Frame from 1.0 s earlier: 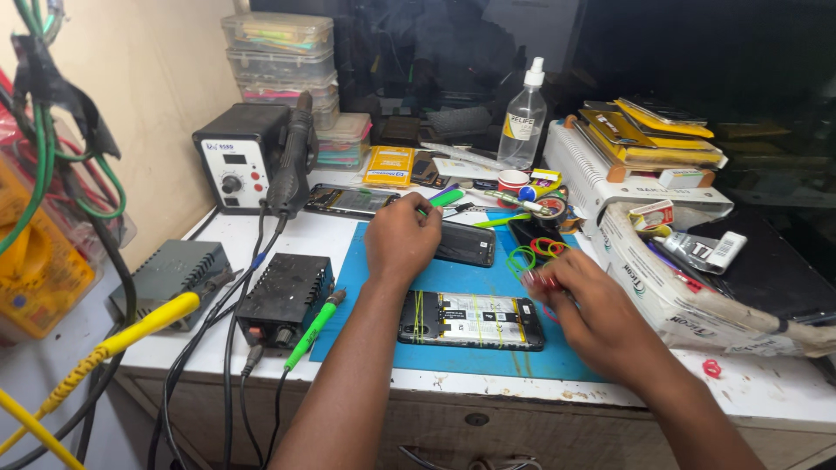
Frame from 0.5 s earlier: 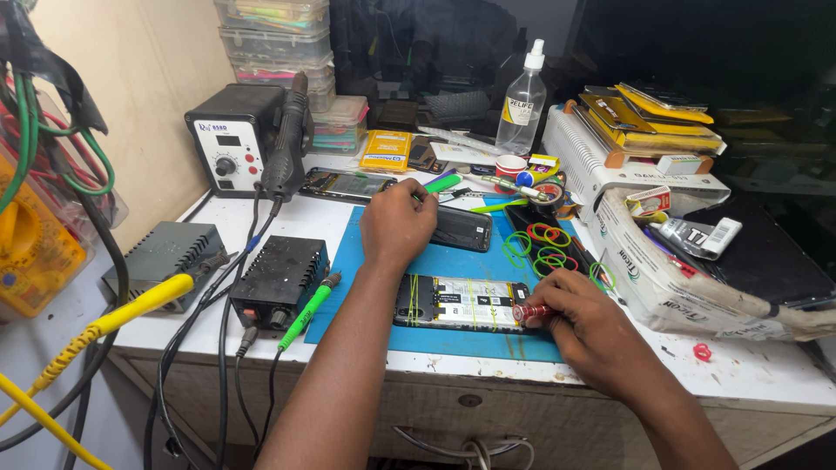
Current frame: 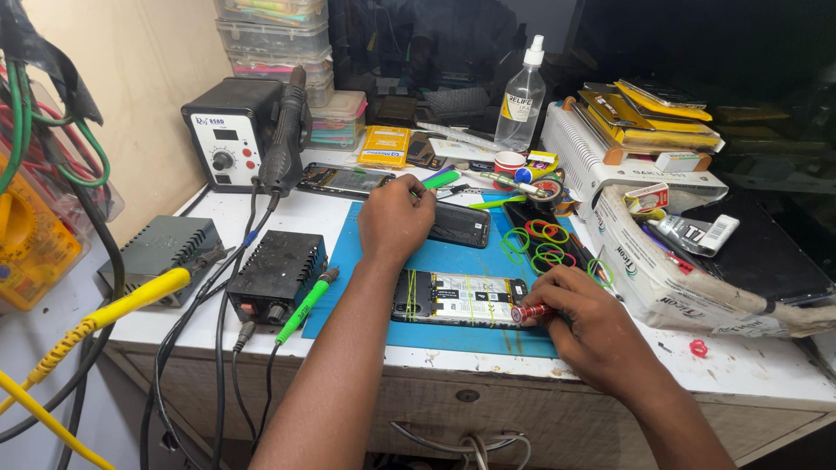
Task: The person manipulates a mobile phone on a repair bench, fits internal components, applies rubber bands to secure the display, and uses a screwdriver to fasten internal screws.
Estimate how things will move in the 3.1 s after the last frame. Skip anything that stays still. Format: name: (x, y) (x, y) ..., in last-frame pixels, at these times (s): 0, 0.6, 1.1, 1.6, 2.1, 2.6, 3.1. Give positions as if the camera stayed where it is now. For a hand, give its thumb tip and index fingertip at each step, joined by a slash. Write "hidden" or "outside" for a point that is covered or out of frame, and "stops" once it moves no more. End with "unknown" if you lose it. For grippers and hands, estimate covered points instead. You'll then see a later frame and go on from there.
red precision screwdriver: (529, 313) (564, 259) (569, 262) (558, 264) (554, 270) (542, 273) (542, 271)
left hand: (432, 194)/(424, 198) (429, 193)/(423, 197) (500, 248)/(485, 242) (496, 291)/(491, 258) stops
right hand: (554, 321)/(533, 309) (574, 272)/(556, 262) (555, 264)/(607, 231) (541, 270)/(585, 230) (538, 273)/(581, 232) (528, 278)/(564, 235) (520, 284)/(563, 234)

